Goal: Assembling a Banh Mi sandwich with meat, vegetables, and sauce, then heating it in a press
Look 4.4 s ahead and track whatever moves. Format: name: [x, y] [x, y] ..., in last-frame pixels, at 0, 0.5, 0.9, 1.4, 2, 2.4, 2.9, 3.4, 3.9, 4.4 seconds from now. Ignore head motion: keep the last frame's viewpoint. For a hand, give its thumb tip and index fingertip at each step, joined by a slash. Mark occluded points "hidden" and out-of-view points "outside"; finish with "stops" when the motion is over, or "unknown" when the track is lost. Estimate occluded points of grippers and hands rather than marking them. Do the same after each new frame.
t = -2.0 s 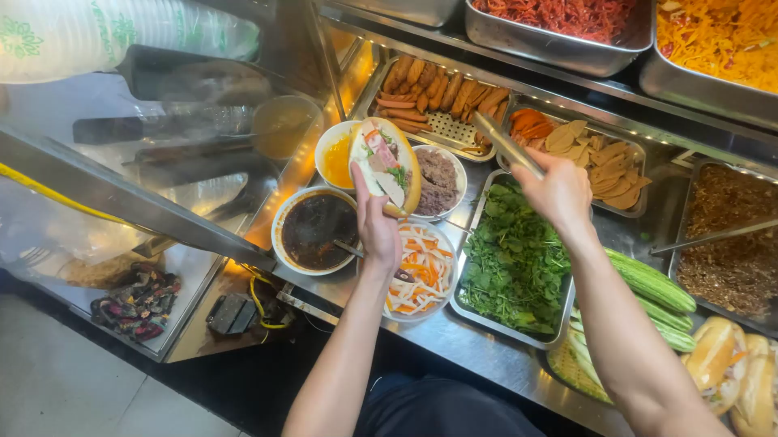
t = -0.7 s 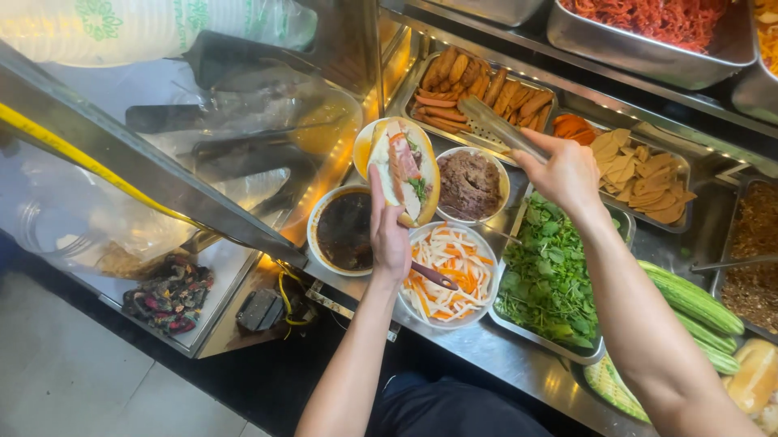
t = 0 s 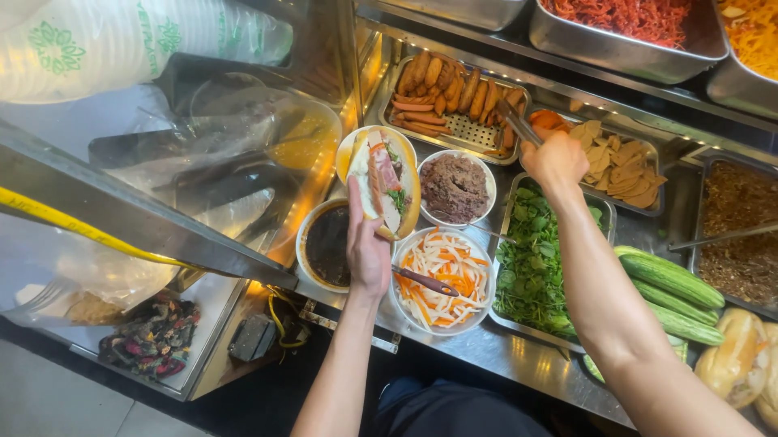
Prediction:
filled baguette sandwich: [384, 182] [389, 178] [378, 180] [370, 180] [390, 170] [451, 176] [625, 267] outside outside outside
metal tongs: [519, 124] [507, 142] [462, 134] [469, 139] [483, 174] [514, 223] [736, 342] outside outside outside
sausage strip: hidden hidden hidden [410, 125] [417, 142] [447, 189] [608, 265] outside outside outside
left hand: [384, 220]/[350, 173] [386, 216]/[355, 170] [370, 219]/[338, 174] [366, 216]/[335, 170] [381, 206]/[356, 167] [440, 221]/[418, 171] [606, 310]/[581, 248] outside outside outside
right hand: [524, 151]/[541, 145] [510, 167]/[519, 152] [477, 156]/[477, 133] [488, 155]/[482, 135] [513, 206]/[507, 183] [531, 265]/[536, 230] [754, 398]/[767, 354] outside outside outside

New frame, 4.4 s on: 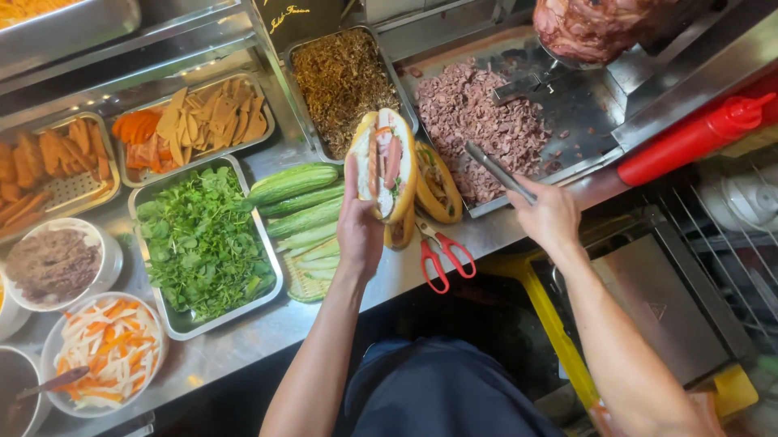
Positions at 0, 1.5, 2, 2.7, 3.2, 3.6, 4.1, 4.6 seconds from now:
filled baguette sandwich: [383, 165] [428, 151] [449, 146] [462, 145] [456, 145] [450, 142] [451, 140] [438, 147]
metal tongs: [501, 172] [534, 149] [556, 156] [534, 173] [550, 158] [540, 168] [521, 187] [550, 158]
sausage strip: [373, 163] [419, 156] [441, 150] hidden hidden hidden hidden hidden
portion of chopped pork: hidden hidden [506, 121] [463, 153] [455, 141] [451, 139] [455, 131] [441, 142]
left hand: [382, 207]/[353, 153] [424, 186]/[391, 142] [442, 177]/[415, 133] [451, 181]/[431, 135] [446, 181]/[422, 135] [437, 177]/[416, 133] [448, 157]/[416, 134] [434, 163]/[403, 141]
right hand: [505, 200]/[510, 181] [542, 174]/[547, 153] [577, 188]/[578, 164] [556, 201]/[555, 169] [566, 191]/[574, 157] [562, 198]/[563, 167] [547, 217]/[544, 184] [570, 192]/[578, 161]

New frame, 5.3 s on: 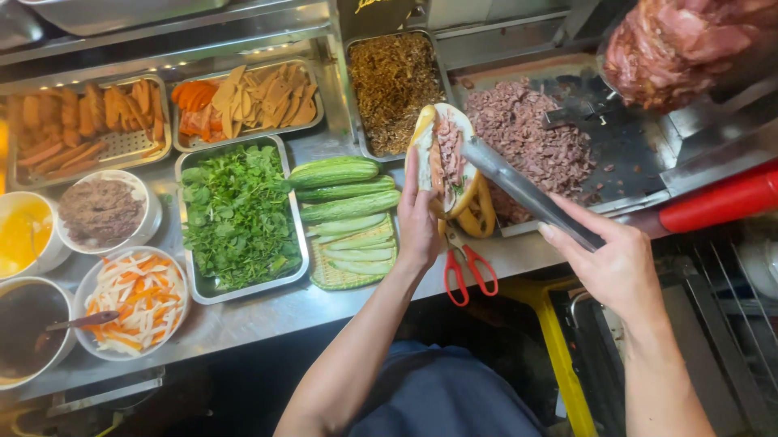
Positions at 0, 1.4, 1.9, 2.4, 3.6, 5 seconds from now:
filled baguette sandwich: [444, 159] [160, 277] outside outside outside outside
metal tongs: [531, 194] [158, 178] outside outside outside outside
portion of chopped pork: [447, 153] [146, 271] outside outside hidden hidden
pinch of pale pork floss: hidden hidden hidden outside outside [11, 280]
left hand: [433, 191]/[413, 148] [98, 298]/[142, 246] outside outside outside outside
right hand: [548, 234]/[557, 196] [201, 212]/[194, 169] outside outside [30, 260]/[10, 214] [29, 260]/[30, 219]

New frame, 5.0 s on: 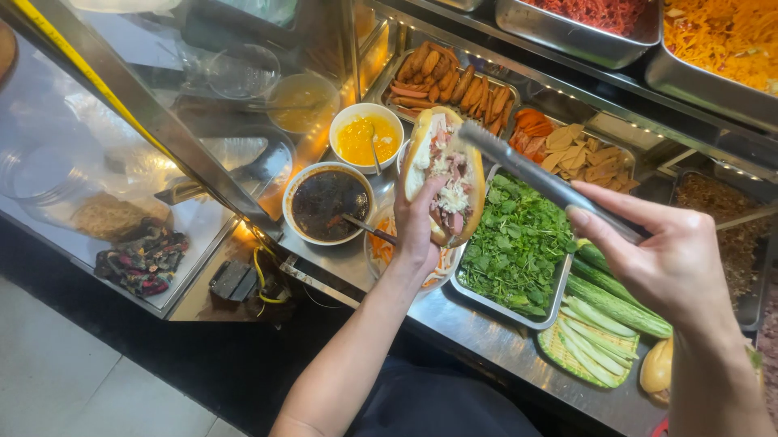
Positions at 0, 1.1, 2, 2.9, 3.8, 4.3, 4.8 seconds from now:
filled baguette sandwich: [444, 176] [517, 144] [521, 138] [582, 159] [586, 162] [559, 167] [590, 181]
metal tongs: [547, 182] outside [700, 114] outside outside [651, 232] outside
pinch of pale pork floss: [452, 192] [516, 154] [526, 151] [582, 181] [590, 183] hidden hidden
pinch of red shredded jerky: hidden outside [572, 65] [600, 123] [598, 127] [561, 131] [604, 142]
pinch of orange shredded jerky: hidden hidden hidden [725, 43] [657, 102] [563, 182] [599, 194]
left hand: [444, 177]/[418, 147] [493, 127]/[519, 123] [483, 121]/[509, 112] [542, 137]/[578, 133] [548, 144]/[576, 136] [517, 155]/[564, 147] [550, 155]/[595, 155]
right hand: [573, 221]/[579, 189] [777, 24]/outside [769, 155]/[757, 117] outside outside [665, 286]/[689, 241] outside

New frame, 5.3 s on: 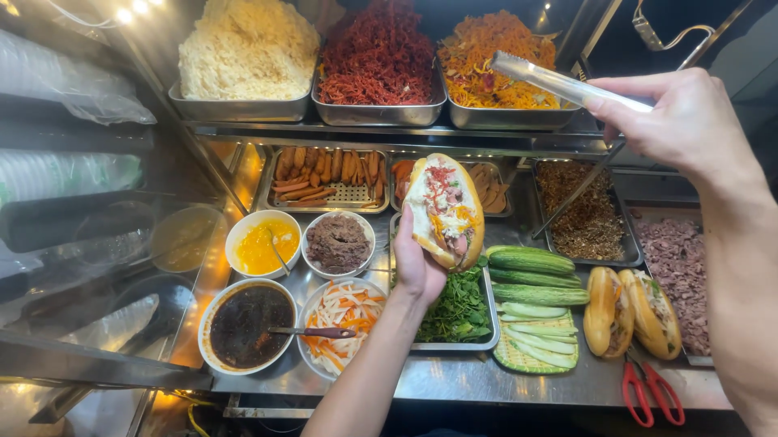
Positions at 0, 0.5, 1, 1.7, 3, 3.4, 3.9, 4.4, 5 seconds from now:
filled baguette sandwich: [445, 211] [444, 207] [436, 215] [504, 230] [560, 259] [557, 259] [581, 246] [561, 238] [545, 249]
metal tongs: [569, 86] [577, 134] [500, 232] [629, 237] [620, 250] [647, 242] [681, 249] [669, 278] [645, 239]
pinch of orange shredded jerky: [491, 67] [474, 115] [438, 220] [501, 232] [552, 263] [551, 263] hidden hidden hidden
pinch of fried shallots: hidden hidden hidden hidden hidden [607, 231] [605, 221] [561, 225] [548, 239]
left hand: [405, 206]/[434, 189] [406, 201]/[437, 184] [399, 215]/[435, 202] [471, 224]/[490, 212] [557, 287]/[545, 252] [553, 282]/[542, 252] [575, 265]/[543, 224] [559, 260]/[522, 218] [549, 277]/[530, 241]
right hand: [590, 98]/[588, 88] [616, 151]/[607, 131] [518, 274]/[530, 234] [640, 281]/[657, 252] [641, 261]/[635, 248] [670, 258]/[664, 245] [718, 274]/[695, 249] [703, 300]/[684, 279] [664, 257]/[659, 240]

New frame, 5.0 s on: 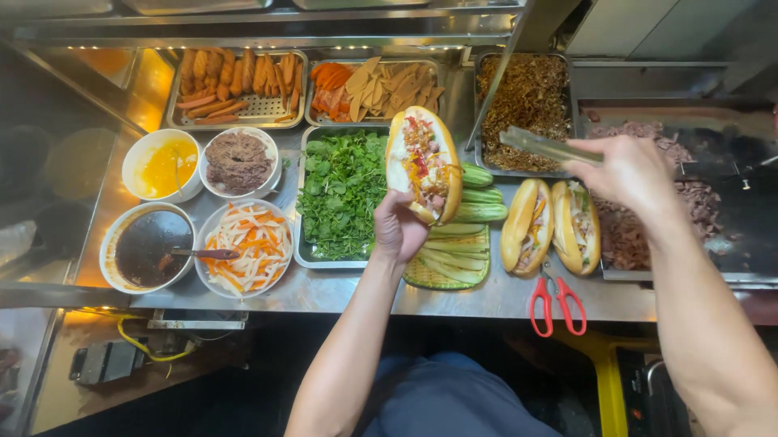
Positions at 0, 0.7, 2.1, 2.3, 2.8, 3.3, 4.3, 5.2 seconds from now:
filled baguette sandwich: [423, 164] [446, 174] [342, 197] [315, 219] [159, 292] [190, 294] [444, 189] [450, 186]
metal tongs: [550, 147] [561, 163] [465, 212] [410, 233] [217, 325] [365, 245] [553, 160] [596, 166]
pinch of fried shallots: hidden hidden hidden hidden hidden hidden [517, 151] [510, 136]
left hand: [415, 195]/[414, 155] [434, 197]/[441, 159] [339, 230]/[338, 189] [318, 259]/[280, 203] [154, 336]/[127, 268] [180, 340]/[186, 269] [437, 234]/[436, 180] [448, 216]/[436, 172]
right hand: [563, 168]/[566, 147] [577, 172]/[581, 160] [504, 244]/[491, 205] [449, 267]/[438, 231] [243, 378]/[244, 321] [376, 289]/[399, 260] [568, 180]/[569, 163] [634, 194]/[621, 169]

